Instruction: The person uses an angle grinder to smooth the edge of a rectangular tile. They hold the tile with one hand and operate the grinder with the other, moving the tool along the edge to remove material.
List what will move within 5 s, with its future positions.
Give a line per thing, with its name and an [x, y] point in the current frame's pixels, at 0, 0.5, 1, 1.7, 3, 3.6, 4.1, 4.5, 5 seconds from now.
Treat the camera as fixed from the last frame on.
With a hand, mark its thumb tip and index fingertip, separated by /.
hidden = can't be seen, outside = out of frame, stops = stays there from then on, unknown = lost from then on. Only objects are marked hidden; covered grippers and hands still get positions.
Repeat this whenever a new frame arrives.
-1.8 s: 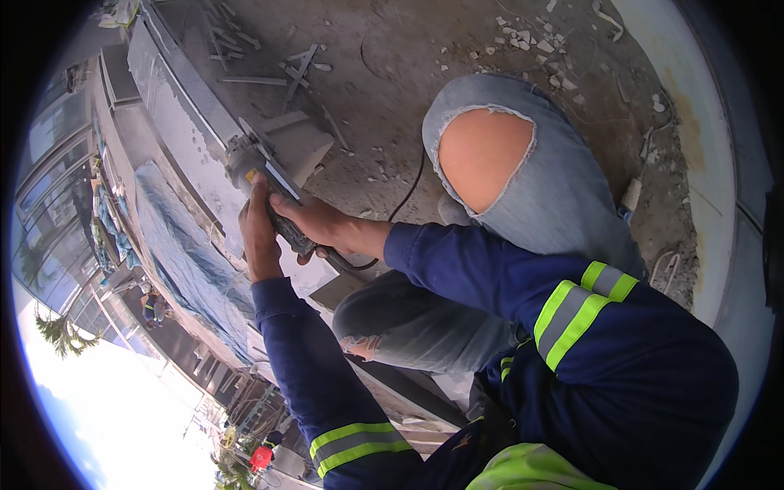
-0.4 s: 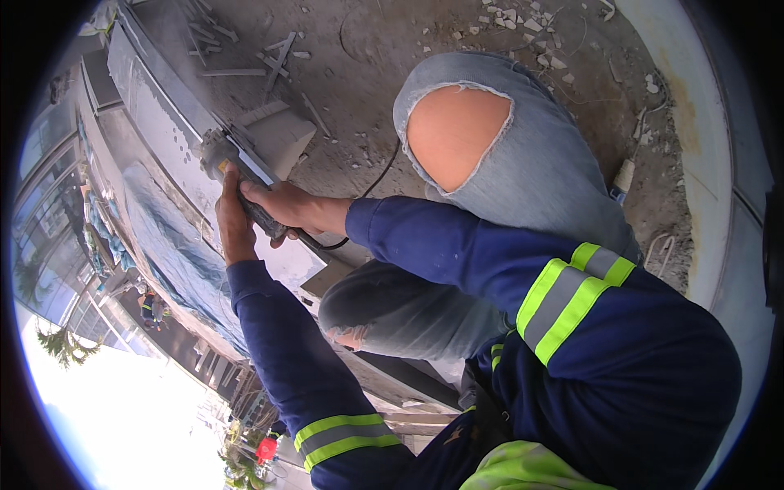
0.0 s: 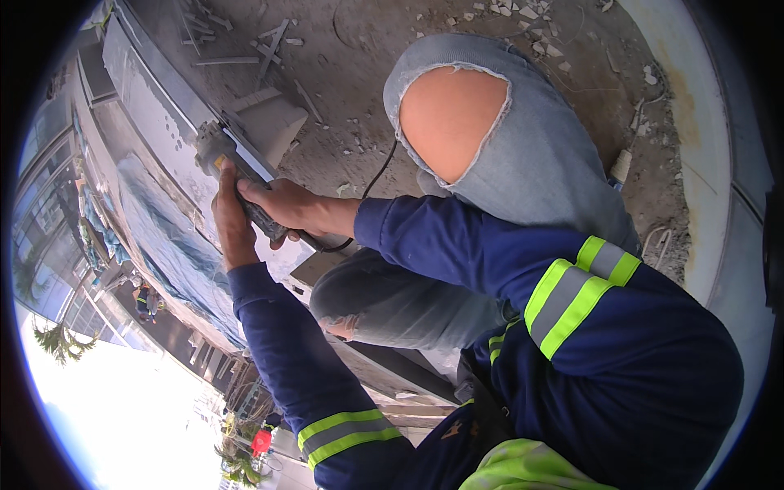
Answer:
corded angle grinder: [236, 180] [234, 174] [241, 180] [233, 172] [253, 163] [214, 256] [260, 316] [272, 317] [282, 322]
left hand: [225, 163]/[243, 165] [222, 158]/[241, 161] [228, 162]/[247, 166] [222, 153]/[241, 160] [248, 141]/[264, 156] [221, 270]/[224, 231] [258, 299]/[263, 283] [263, 319]/[263, 307] [272, 320]/[273, 308]
right hand: [242, 184]/[256, 218] [239, 177]/[251, 207] [246, 184]/[259, 217] [238, 173]/[248, 205] [256, 156]/[270, 189] [269, 268]/[260, 226] [306, 311]/[294, 276] [280, 284]/[219, 251] [337, 147]/[304, 141]

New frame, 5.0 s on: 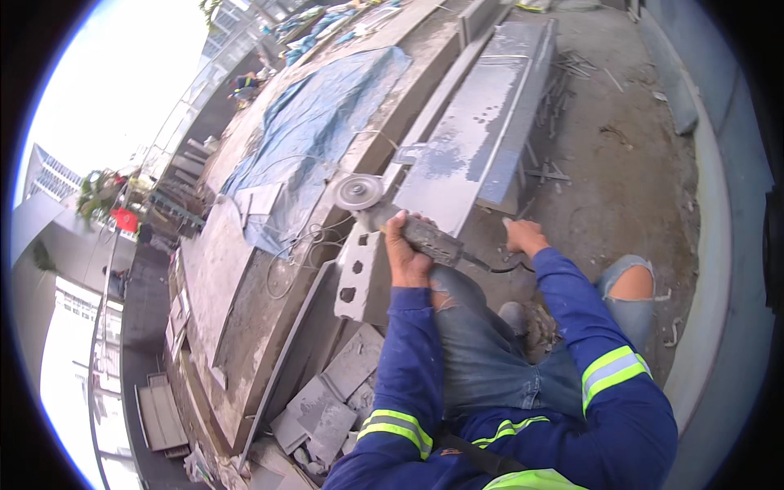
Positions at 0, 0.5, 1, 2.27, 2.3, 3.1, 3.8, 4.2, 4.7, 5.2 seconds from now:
corded angle grinder: [397, 224] [348, 250] [377, 247] [370, 257] [366, 256] [374, 250] [380, 245] [384, 242] [386, 240] [543, 185]
left hand: [402, 215]/[407, 216] [381, 237]/[386, 233] [368, 244]/[376, 238] [369, 248]/[379, 242] [371, 247]/[380, 242] [387, 225]/[397, 223] [400, 219]/[409, 217] [406, 217]/[412, 216] [418, 218]/[432, 216] [438, 217]/[439, 214]
right hand: [512, 241]/[506, 217] [478, 233]/[456, 207] [478, 246]/[460, 222] [484, 226]/[475, 208] [492, 209]/[491, 190] [388, 192]/[337, 162] [520, 206]/[514, 192] [496, 226]/[494, 206] [445, 269]/[453, 223] [529, 233]/[547, 220]

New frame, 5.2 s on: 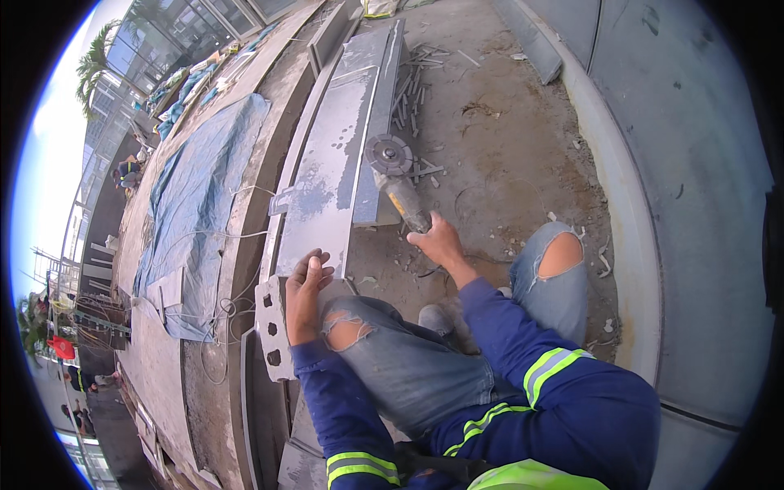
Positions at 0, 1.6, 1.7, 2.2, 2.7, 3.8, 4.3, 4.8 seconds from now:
corded angle grinder: [401, 192] [514, 209] stops
left hand: [315, 260]/[319, 255] [192, 470]/[194, 463] [226, 427]/[230, 421] [252, 351]/[278, 271] [229, 358]/[250, 294] [266, 305]/[278, 298] [107, 374]/[107, 387] [107, 394]/[112, 410]
right hand: [413, 238]/[428, 219] [542, 60]/[546, 67] [490, 98]/[492, 109] [391, 227]/[337, 220] [411, 171]/[365, 167] [306, 236]/[309, 253] [301, 216]/[301, 231] [304, 187]/[299, 201]

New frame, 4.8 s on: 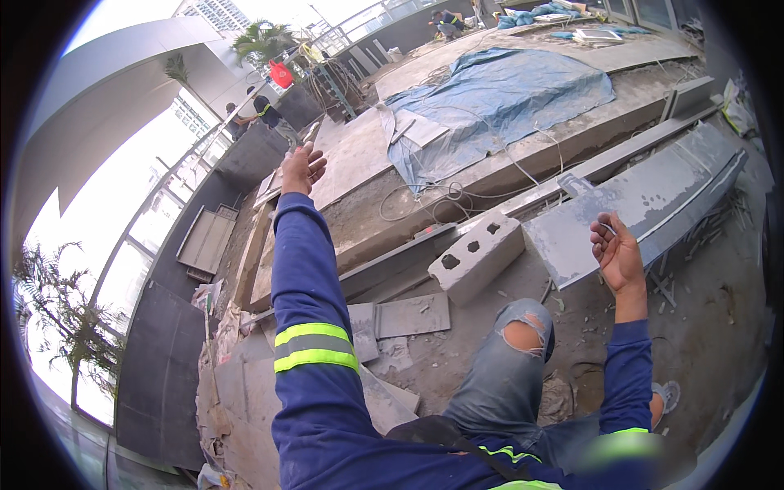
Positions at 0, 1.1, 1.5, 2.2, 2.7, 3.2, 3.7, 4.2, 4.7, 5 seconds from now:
left hand: [309, 142]/[296, 152] [310, 148]/[279, 157] [338, 139]/[333, 141] outside [416, 178]/[373, 114] [333, 103]/[292, 98] [328, 97]/[288, 94] [339, 93]/[297, 86] [381, 122]/[372, 114] [482, 266]/[488, 234]
right hand: [616, 214]/[602, 216] [646, 212]/[633, 211] [644, 212]/[630, 211] [644, 220]/[631, 220] [644, 221]/[631, 218] [645, 220]/[633, 217] [651, 221]/[639, 217] [661, 223]/[647, 221] [640, 226]/[632, 229] [608, 253]/[613, 254]

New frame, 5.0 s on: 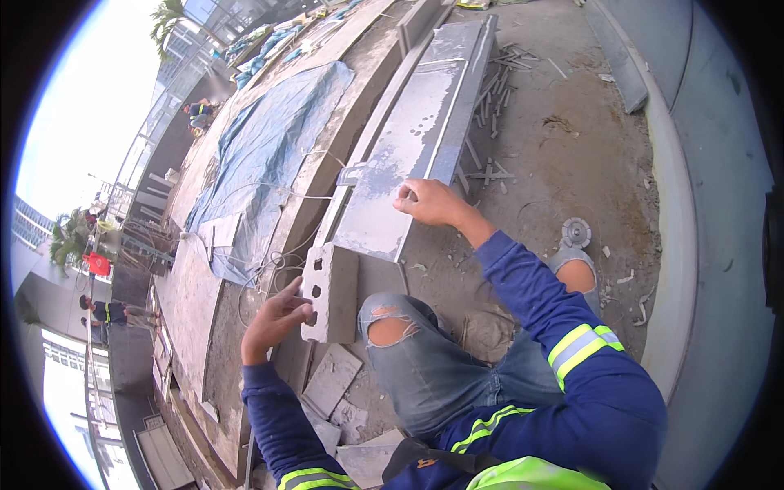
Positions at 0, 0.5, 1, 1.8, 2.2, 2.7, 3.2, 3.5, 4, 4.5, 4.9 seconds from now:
left hand: [310, 309]/[299, 280] [182, 282]/[173, 292] [379, 301]/[379, 289] [377, 295]/[382, 286] [373, 293]/[380, 285] [380, 293]/[386, 284] [383, 289]/[389, 282] [375, 271]/[365, 238] [380, 275]/[373, 242] [383, 274]/[376, 243] [386, 276]/[380, 245]
right hand: [398, 204]/[406, 199] [396, 236]/[394, 223] [433, 208]/[431, 194] [486, 205]/[489, 198] [485, 202]/[489, 198] [493, 196]/[496, 193] [495, 192]/[496, 188] [498, 194]/[499, 190] [502, 189]/[501, 186] stops

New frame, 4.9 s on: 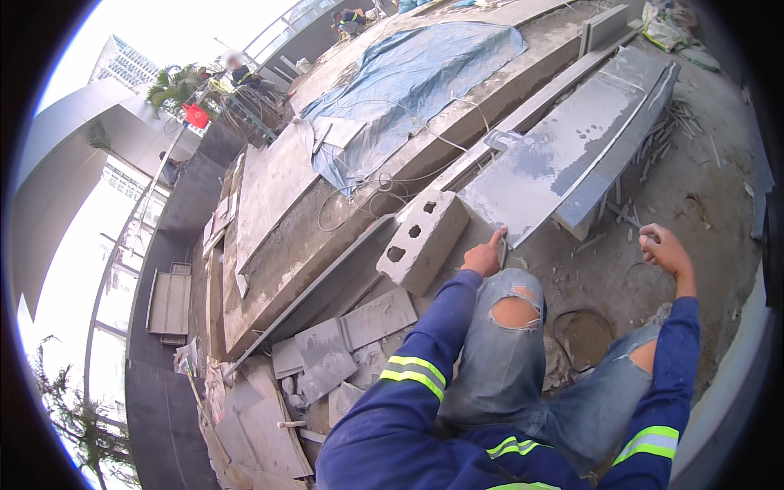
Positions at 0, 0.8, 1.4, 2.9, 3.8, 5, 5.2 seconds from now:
left hand: [491, 253]/[501, 221] [489, 255]/[500, 222] [481, 276]/[505, 287] [493, 286]/[497, 266] [524, 306]/[522, 289] [526, 305]/[524, 288] [520, 307]/[518, 290]
right hand: [642, 239]/[642, 234] [645, 241]/[644, 236] [649, 245]/[648, 241] [658, 275]/[666, 272] [619, 291]/[631, 294] [553, 241]/[560, 213] [539, 250]/[534, 218]

